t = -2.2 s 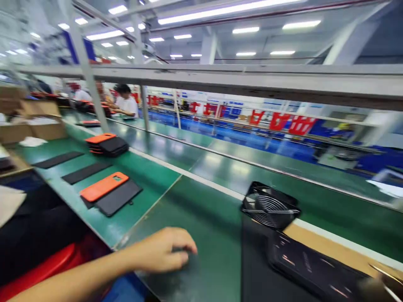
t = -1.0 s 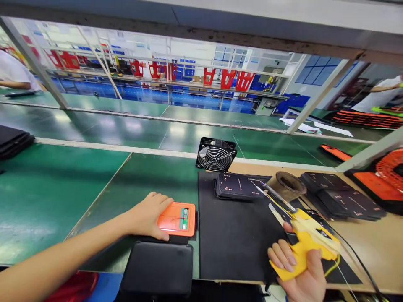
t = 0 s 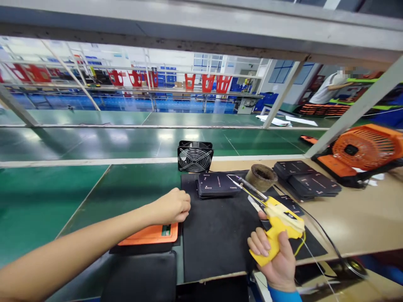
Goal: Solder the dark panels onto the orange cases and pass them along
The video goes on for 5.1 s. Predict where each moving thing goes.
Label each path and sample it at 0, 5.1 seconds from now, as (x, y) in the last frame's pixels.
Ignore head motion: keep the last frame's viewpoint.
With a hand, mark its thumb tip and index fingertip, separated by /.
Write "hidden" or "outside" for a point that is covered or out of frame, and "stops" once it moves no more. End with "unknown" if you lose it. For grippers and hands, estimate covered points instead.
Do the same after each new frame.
dark panel with solder pads: (218, 182) (193, 224)
left hand: (188, 210)/(183, 214) (168, 227)/(165, 233)

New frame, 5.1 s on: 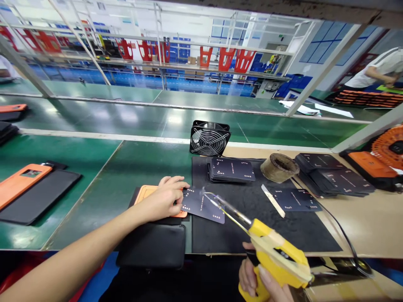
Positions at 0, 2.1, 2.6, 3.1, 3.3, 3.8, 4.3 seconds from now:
orange case with black flap: (156, 221) (151, 108) stops
orange case with black flap: (33, 191) (33, 191) (28, 195) (145, 214) (154, 223) (156, 221) (159, 217)
yellow soldering gun: hidden hidden hidden hidden (268, 206) (271, 208) (281, 212)
left hand: (178, 204)/(175, 209) (149, 145)/(150, 135) (30, 186)/(7, 191) (145, 208)/(147, 185) (163, 221)/(169, 190) (184, 192)/(176, 195) (220, 178)/(221, 162)

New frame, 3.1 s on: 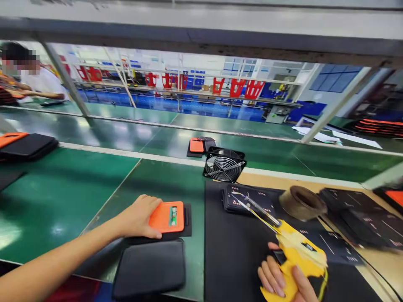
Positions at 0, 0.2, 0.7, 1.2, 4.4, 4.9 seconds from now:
orange case with black flap: (156, 239) (164, 252) (167, 250) (170, 246) (173, 253) (174, 254)
yellow soldering gun: hidden (296, 253) (300, 256) (314, 264) hidden hidden
dark panel with solder pads: (249, 199) (249, 199) (249, 199) (246, 198) (215, 235) (215, 236)
left hand: (157, 233)/(160, 207) (174, 252)/(182, 215) (198, 220)/(189, 222) (236, 209)/(237, 190) (188, 234)/(185, 239) (187, 233)/(185, 238)

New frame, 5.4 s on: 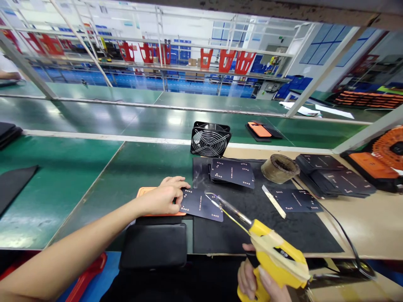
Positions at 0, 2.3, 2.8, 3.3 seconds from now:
orange case with black flap: (157, 220) (177, 118) stops
orange case with black flap: hidden outside (4, 192) (147, 213)
yellow soldering gun: (272, 253) hidden hidden (270, 205)
left hand: (179, 208)/(174, 209) (125, 170)/(130, 160) (21, 187)/(1, 196) (147, 214)/(156, 186)

